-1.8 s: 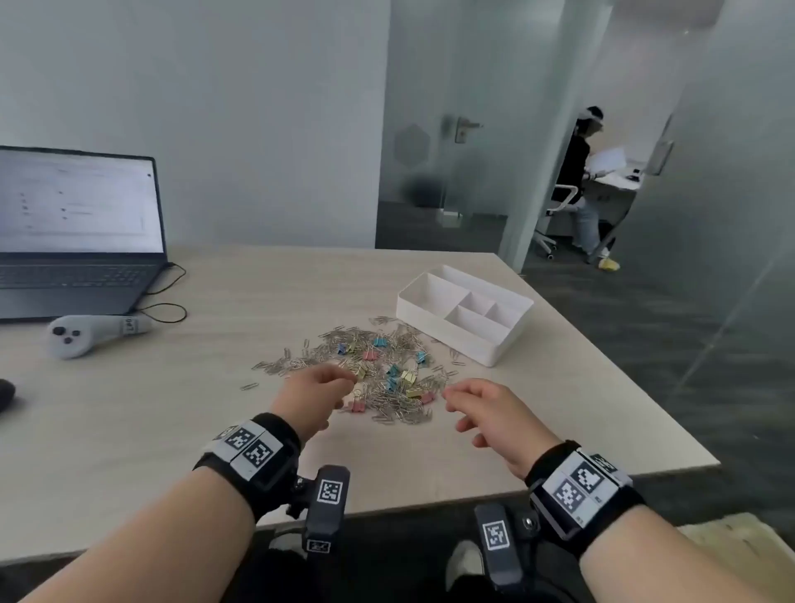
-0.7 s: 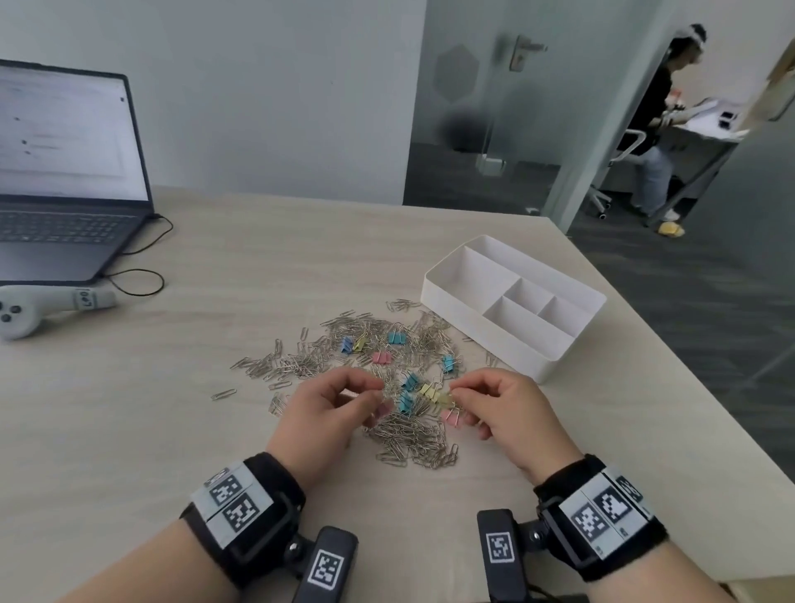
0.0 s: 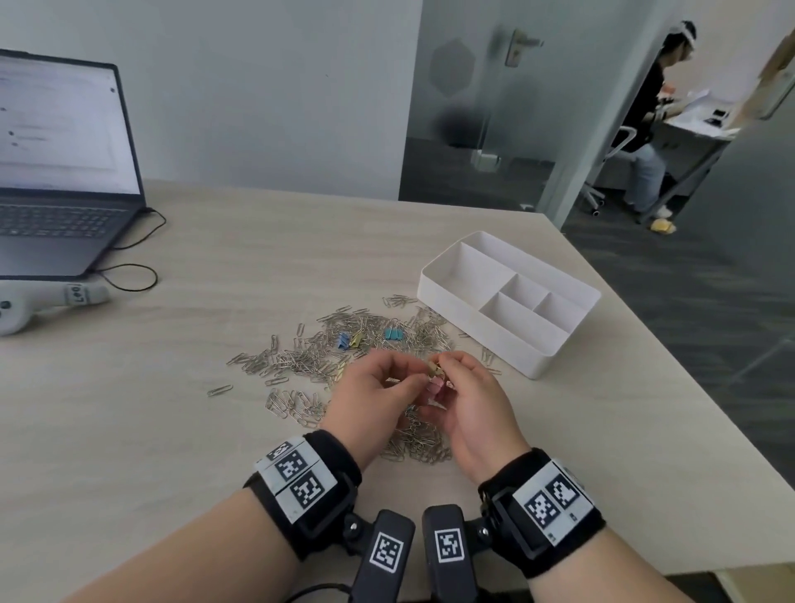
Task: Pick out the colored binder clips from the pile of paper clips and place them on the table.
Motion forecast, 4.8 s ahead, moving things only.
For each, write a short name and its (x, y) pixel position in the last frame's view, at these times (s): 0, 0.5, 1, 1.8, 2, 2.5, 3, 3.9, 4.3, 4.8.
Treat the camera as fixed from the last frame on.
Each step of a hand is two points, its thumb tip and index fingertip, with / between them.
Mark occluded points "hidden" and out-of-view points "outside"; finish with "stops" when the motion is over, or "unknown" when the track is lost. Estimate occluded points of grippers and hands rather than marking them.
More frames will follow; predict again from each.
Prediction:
teal binder clip: (407, 378) (407, 378) (407, 378) (407, 378) (403, 378) (499, 379) (543, 397) hidden hidden hidden
teal binder clip: (401, 399) (401, 399) (401, 399) (401, 399) (401, 399) (401, 399) (401, 399) (401, 399) (401, 402) (391, 372)
yellow binder clip: (425, 387) (425, 387) (425, 387) (422, 388) (421, 388) (515, 390) (554, 406) hidden hidden hidden
yellow binder clip: (364, 382) (364, 382) (364, 382) (391, 377) (398, 375) (416, 372) (447, 399) hidden hidden hidden
left hand: (422, 379)/(425, 372) (372, 355)/(381, 357) (343, 365)/(345, 351) (354, 364)/(362, 359) (358, 361)/(361, 358) (405, 373)/(406, 364) (437, 402)/(436, 391) (369, 363)/(376, 363) (404, 380)/(387, 393) (384, 377)/(383, 377)
right hand: (438, 356)/(430, 359) (511, 383)/(509, 383) (513, 382)/(518, 373) (416, 368)/(391, 354) (415, 367)/(403, 371) (512, 371)/(506, 372) (550, 380)/(546, 386) (521, 400)/(522, 392) (467, 348)/(466, 353) (454, 348)/(441, 345)

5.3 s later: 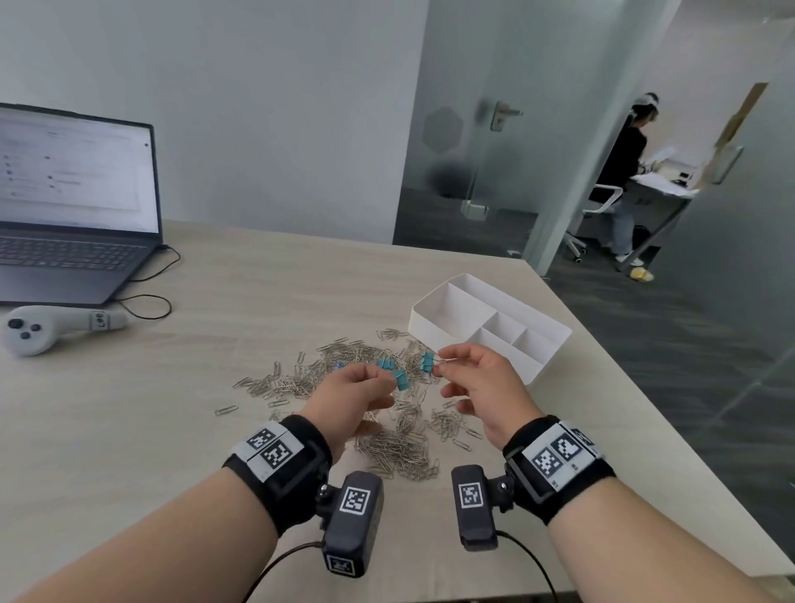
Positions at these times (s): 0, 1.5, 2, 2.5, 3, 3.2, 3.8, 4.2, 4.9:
pink binder clip: (372, 380) (372, 380) (372, 380) (372, 380) (372, 380) (372, 378) (413, 369) (475, 389) (560, 433)
teal binder clip: (427, 362) (491, 405) hidden hidden hidden hidden hidden hidden hidden
teal binder clip: (388, 364) (388, 364) (388, 364) (388, 364) (380, 360) (390, 361) (423, 368) (483, 389) hidden
blue and yellow binder clips: (344, 368) (344, 368) hidden hidden hidden (342, 371) (354, 356) (386, 357) (514, 459)
left hand: (394, 380)/(391, 383) (435, 409)/(441, 404) (346, 369)/(354, 373) (352, 361)/(357, 341) (342, 356)/(348, 360) (337, 359)/(345, 359) (352, 348)/(347, 345) (376, 356)/(371, 347) (516, 450)/(522, 446)
right hand: (440, 367)/(439, 356) (489, 409)/(484, 405) (508, 402)/(506, 406) (406, 352)/(383, 343) (388, 349)/(381, 361) (373, 364)/(371, 369) (424, 356)/(425, 365) (488, 377)/(488, 386) (566, 422)/(562, 429)

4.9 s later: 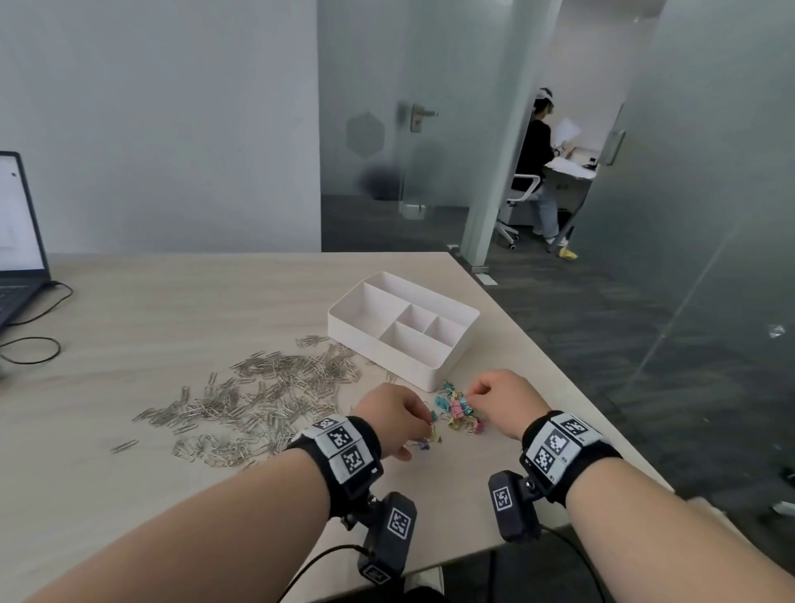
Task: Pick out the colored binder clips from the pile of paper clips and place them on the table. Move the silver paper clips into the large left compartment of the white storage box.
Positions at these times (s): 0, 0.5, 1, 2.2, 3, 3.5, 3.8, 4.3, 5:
white storage box: (402, 328) (402, 328) (402, 328) (402, 328) (402, 328) (402, 328) (394, 320) (399, 312) (392, 312)
small bunch of silver paper clips: hidden hidden hidden (306, 394) (364, 315) (359, 324) (361, 322) (363, 320) (366, 316)
left hand: (425, 431)/(430, 427) (408, 411)/(412, 410) (244, 401)/(232, 375) (275, 399)/(273, 372) (271, 397)/(272, 373) (271, 397)/(273, 375) stops
right hand: (473, 397)/(469, 404) (437, 373)/(433, 383) (315, 412)/(328, 378) (301, 407)/(295, 395) (353, 312)/(352, 307) (342, 310)/(357, 319) (368, 343)/(373, 342) (381, 330)/(380, 333) (357, 340)/(350, 343)

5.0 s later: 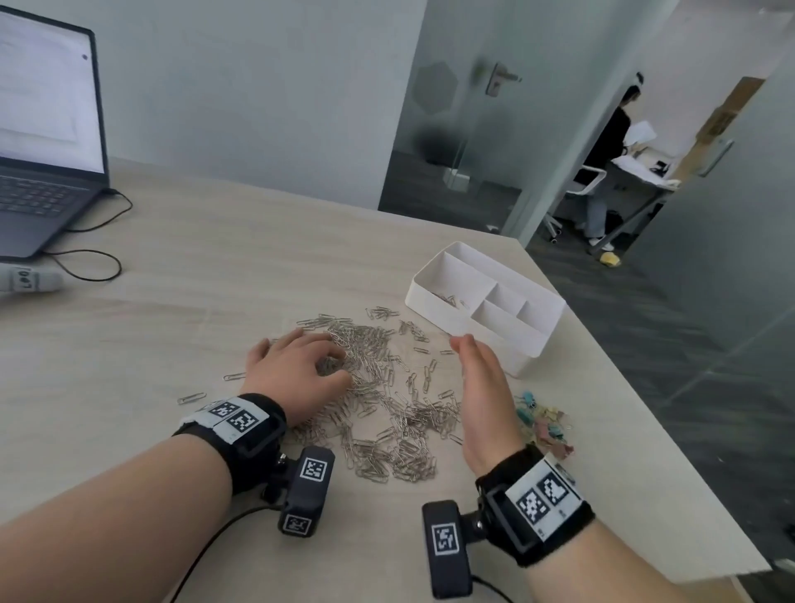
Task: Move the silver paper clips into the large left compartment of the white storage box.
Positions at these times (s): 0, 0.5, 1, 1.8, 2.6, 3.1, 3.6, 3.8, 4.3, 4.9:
pile of silver paper clips: (370, 395) (370, 395) (369, 395) (365, 393) (363, 394) (361, 395) (361, 394) (362, 396) (361, 389) (379, 416)
left hand: (346, 371)/(347, 353) (343, 373)/(345, 357) (342, 370)/(345, 355) (337, 368)/(345, 351) (338, 368)/(346, 353) (337, 366)/(346, 352) (339, 364)/(345, 337) (336, 364)/(340, 340) (339, 325)/(323, 297) (395, 394)/(382, 353)
right hand: (467, 336)/(449, 335) (509, 351)/(473, 353) (434, 338)/(394, 347) (428, 330)/(382, 352) (403, 299)/(375, 317) (402, 264)/(366, 290) (352, 312)/(349, 315) (359, 325)/(338, 348) (464, 296)/(410, 319) (466, 312)/(410, 331)

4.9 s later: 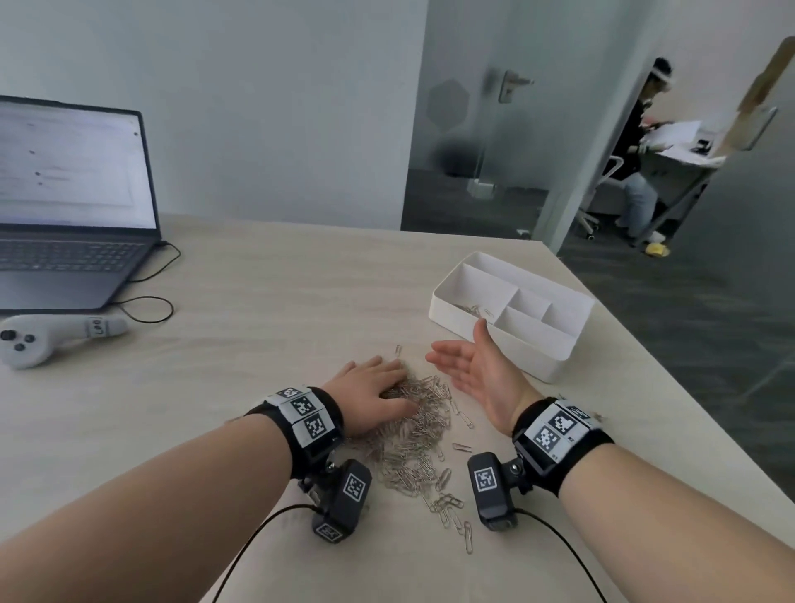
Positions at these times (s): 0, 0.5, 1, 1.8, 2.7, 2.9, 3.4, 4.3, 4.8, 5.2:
white storage box: (512, 313) (512, 313) (512, 313) (512, 313) (512, 313) (512, 313) (510, 306) (468, 328) stops
pile of silver paper clips: (407, 429) (387, 422) (407, 428) (382, 432) (392, 418) (396, 417) (401, 419) (401, 419) (395, 419) (383, 414)
left hand: (419, 406)/(408, 368) (302, 376)/(288, 358) (392, 413)/(371, 383) (361, 489)/(364, 529) (343, 405)/(352, 401) (360, 406)/(357, 377) (363, 415)/(367, 371) (360, 413)/(367, 378) (374, 423)/(369, 378) (384, 435)/(374, 383)
right hand: (483, 321)/(432, 344) (520, 351)/(458, 366) (516, 377)/(451, 387) (434, 405)/(415, 473) (418, 454)/(436, 381) (412, 403)/(429, 370) (488, 327)/(473, 317) (459, 368)/(439, 367) (415, 446)/(410, 379) (403, 436)/(394, 406)

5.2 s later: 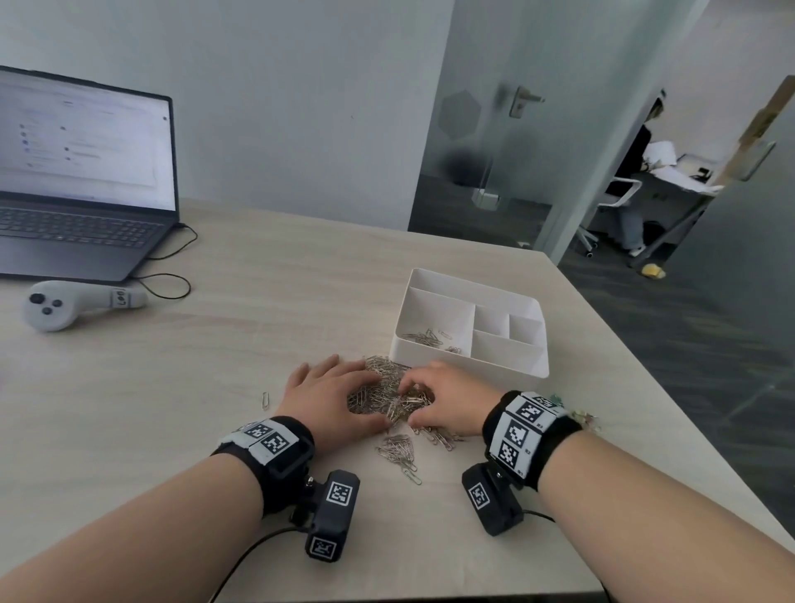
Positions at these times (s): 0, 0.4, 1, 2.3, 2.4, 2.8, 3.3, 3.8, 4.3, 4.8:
pile of silver paper clips: (390, 398) (409, 415) (409, 415) (409, 415) (409, 415) (409, 415) (393, 411) (402, 412) (404, 406) (398, 409)
small bunch of silver paper clips: (416, 398) (429, 361) (420, 336) hidden hidden hidden hidden hidden hidden hidden
small bunch of silver paper clips: (364, 399) (361, 398) (365, 393) (433, 340) stops
left hand: (390, 417)/(382, 369) (378, 401)/(378, 382) (381, 393)/(375, 388) (462, 316)/(440, 324) (460, 315)/(440, 325) (401, 320)/(396, 316) (358, 399)/(323, 381) (398, 460)/(385, 354) (404, 440)/(404, 392) (386, 399)/(384, 395)
right hand: (407, 420)/(399, 392) (423, 373)/(421, 362) (418, 325)/(420, 320) (459, 356)/(452, 362) (459, 361)/(452, 363) (446, 403)/(454, 385) (403, 440)/(423, 397) (414, 471)/(422, 379) (399, 443)/(398, 391) (418, 416)/(415, 402)

